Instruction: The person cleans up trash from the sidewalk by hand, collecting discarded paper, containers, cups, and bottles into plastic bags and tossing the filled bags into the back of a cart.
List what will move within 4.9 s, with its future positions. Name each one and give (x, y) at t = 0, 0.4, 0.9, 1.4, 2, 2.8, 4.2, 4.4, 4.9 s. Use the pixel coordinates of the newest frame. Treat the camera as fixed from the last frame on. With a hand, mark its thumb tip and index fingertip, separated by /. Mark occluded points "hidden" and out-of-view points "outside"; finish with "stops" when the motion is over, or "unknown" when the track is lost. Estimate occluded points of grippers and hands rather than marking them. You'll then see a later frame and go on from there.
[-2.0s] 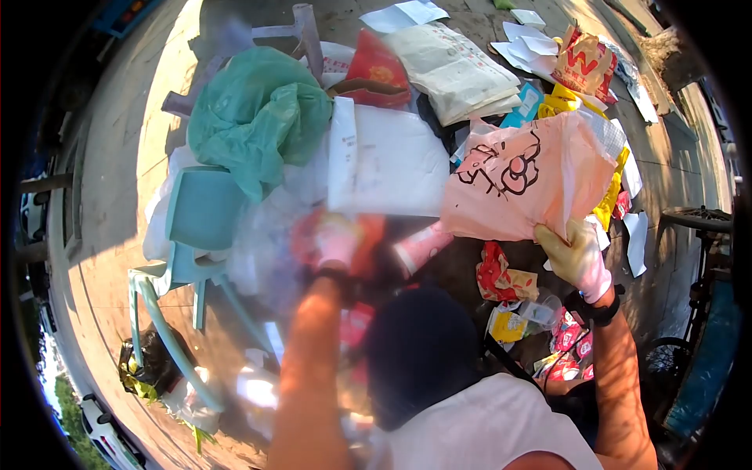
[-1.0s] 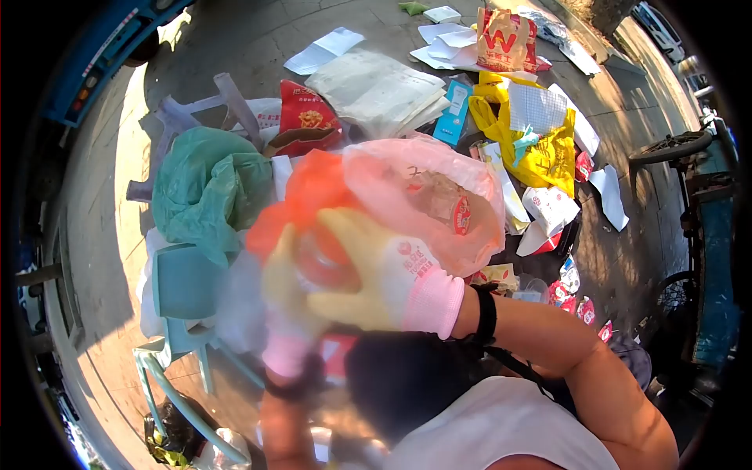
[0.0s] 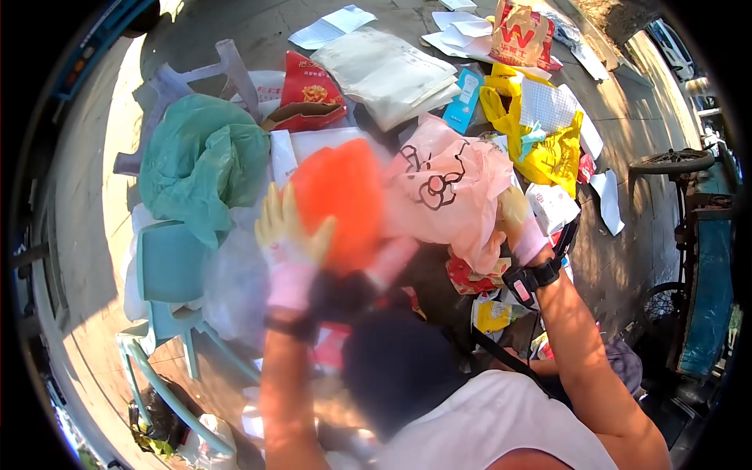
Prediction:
pink Hello Kitty plastic bag: (452, 188) (426, 176) (435, 182) (435, 195) (437, 196) (440, 197) (491, 159) (488, 179) (476, 198)
orange-red plastic bag: (341, 206) (356, 284) (341, 296) stops
white foam packing sheet: (308, 149) (308, 149) (323, 164) (334, 169) (338, 192) stops
translucent white plastic bag: (235, 282) (235, 282) (235, 282) (235, 282) (237, 227) (239, 267) hidden hidden hidden
left hand: (320, 222)/(288, 189) (350, 302)/(344, 300) (357, 206)/(351, 201) (321, 193)/(309, 172) (205, 212)/(199, 198) (286, 291)/(272, 269) (431, 134)/(437, 125) (439, 145)/(447, 134) (472, 209)/(468, 187)
right hand: (492, 191)/(482, 186) (464, 150)/(445, 147) (463, 186)/(452, 185) (476, 169)/(461, 168) (472, 195)/(466, 183) (505, 200)/(506, 185) (556, 181)/(554, 165) (557, 234)/(554, 216) (543, 295)/(544, 267)

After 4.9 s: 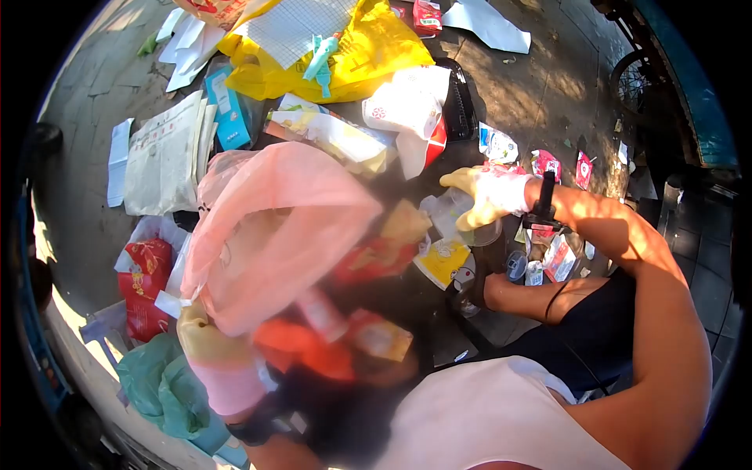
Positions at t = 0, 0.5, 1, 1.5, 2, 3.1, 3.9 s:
pink Hello Kitty plastic bag: (276, 233) (264, 258) (236, 237) (232, 244) (234, 241) (224, 257) (219, 254)
clear plastic cup: (461, 215) (234, 282) hidden hidden hidden hidden hidden
white paper container with red pattern: (409, 103) (409, 103) (423, 83) (449, 204) (456, 223) stops
black plastic tray: (459, 100) (459, 100) (459, 100) (459, 100) (460, 113) (214, 247) (187, 244)
left hand: (247, 300)/(223, 290) (211, 299)/(207, 282) (158, 305)/(157, 281) (134, 309)/(141, 282) (144, 305)/(143, 275) (145, 308)/(158, 293) (136, 307)/(144, 297)
right hand: (463, 225)/(447, 183) (190, 298)/(177, 255) (343, 120)/(340, 104) (457, 204)/(437, 185) (472, 100)/(494, 83) (249, 289)/(226, 279) (327, 62)/(311, 53)

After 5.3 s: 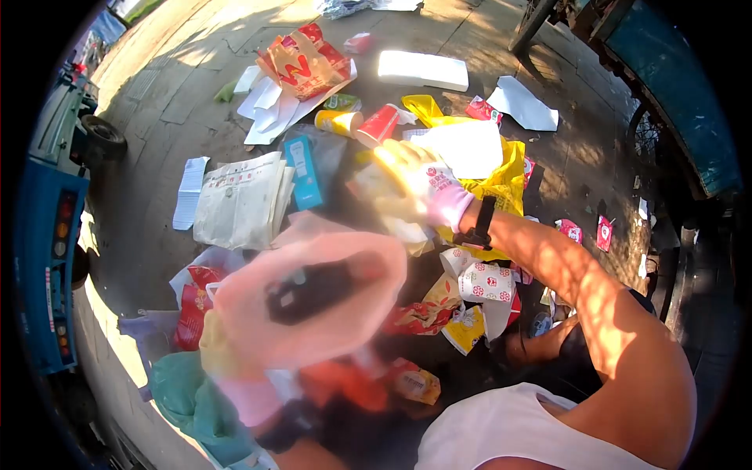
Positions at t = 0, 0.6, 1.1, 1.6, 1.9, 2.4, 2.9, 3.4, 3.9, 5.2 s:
pink Hello Kitty plastic bag: (311, 291) (319, 290) (321, 287) (327, 274) (325, 266) (317, 270) (312, 277) (318, 280) (312, 280) (305, 297)
black plastic tray: (310, 291) (326, 286) (328, 283) (335, 266) (330, 253) (313, 260) (298, 272) (312, 277) (298, 278) (276, 312)
yellow plastic bag: (488, 182) (459, 183) (550, 215) (540, 249) stops
white gridded paper sheet: (461, 148) (517, 163) (547, 174) stops
clear round plastic lid: hidden (471, 139) (471, 139) (471, 139) (465, 136) (458, 167) (454, 186) (463, 190) (460, 199) hidden
left hand: (221, 316)/(232, 311) (222, 305)/(237, 299) (222, 304)/(232, 295) (232, 295)/(239, 288) (247, 292)/(232, 281) (226, 293)/(238, 293) (224, 295)/(236, 297) (226, 302)/(234, 295) (228, 300)/(231, 293) (206, 323)/(209, 306)
right hand: (385, 200)/(382, 153) (474, 180)/(467, 178) (581, 233)/(573, 223) (479, 155)/(490, 132) (458, 146)/(471, 109) (463, 158)/(468, 143) (446, 194)/(452, 155) (468, 205)/(433, 182) (451, 190)/(452, 184) (371, 227)/(368, 213)

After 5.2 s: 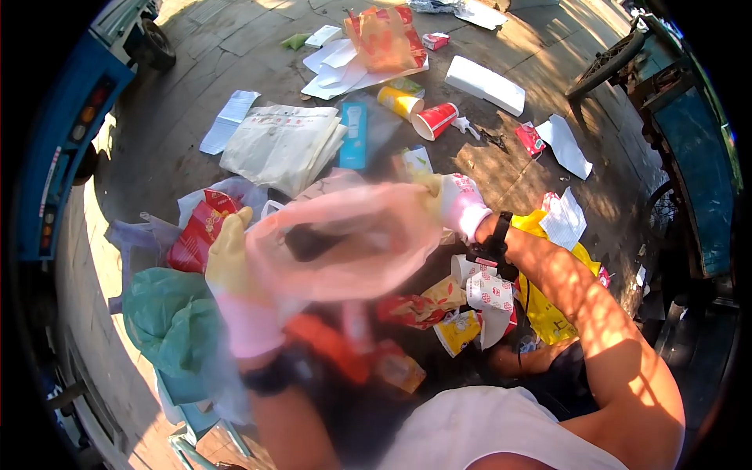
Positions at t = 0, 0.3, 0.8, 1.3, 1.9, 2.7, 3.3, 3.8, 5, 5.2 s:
pink Hello Kitty plastic bag: (343, 237) (350, 223) (401, 214) (414, 191) (407, 202) (428, 186) (437, 200) (433, 190) (499, 158) (533, 187)
black plastic tray: (315, 240) (314, 223) hidden hidden (374, 205) (389, 198) hidden hidden hidden hidden
left hand: (238, 226)/(243, 212) (253, 222)/(252, 208) (338, 221)/(336, 229) (382, 210)/(377, 202) (346, 196)/(349, 203) (362, 202)/(358, 196) (469, 280)/(467, 278) (472, 268)/(467, 267) (547, 263)/(519, 248) (579, 392)/(535, 355)
right hand: (420, 197)/(417, 184) (444, 157)/(427, 143) (467, 148)/(457, 137) (453, 148)/(449, 144) (490, 149)/(478, 137) (472, 201)/(469, 208) (463, 238)/(453, 255) (449, 237)/(446, 240) (479, 199)/(470, 221) (542, 231)/(524, 254)

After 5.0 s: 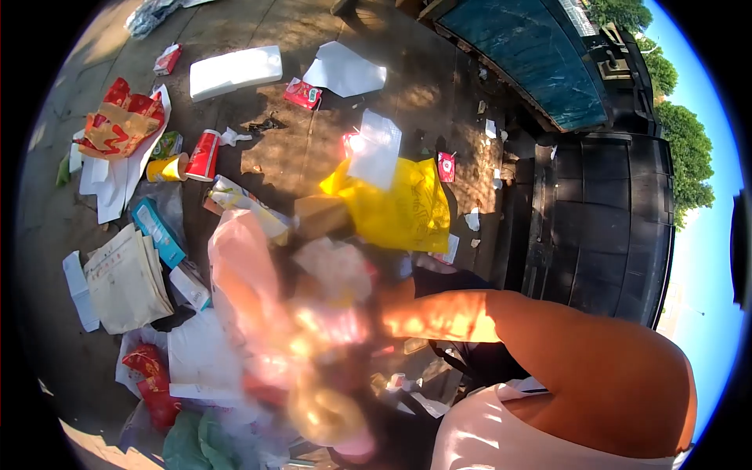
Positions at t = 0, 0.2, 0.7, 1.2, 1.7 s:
pink Hello Kitty plastic bag: (253, 294) (286, 322) (645, 350) hidden (607, 6)
left hand: (317, 389)/(302, 375) (353, 456)/(332, 442) outside outside (548, 395)/(520, 398)
right hand: (263, 350)/(270, 353) (305, 371)/(307, 373) (663, 332)/(645, 332) unknown

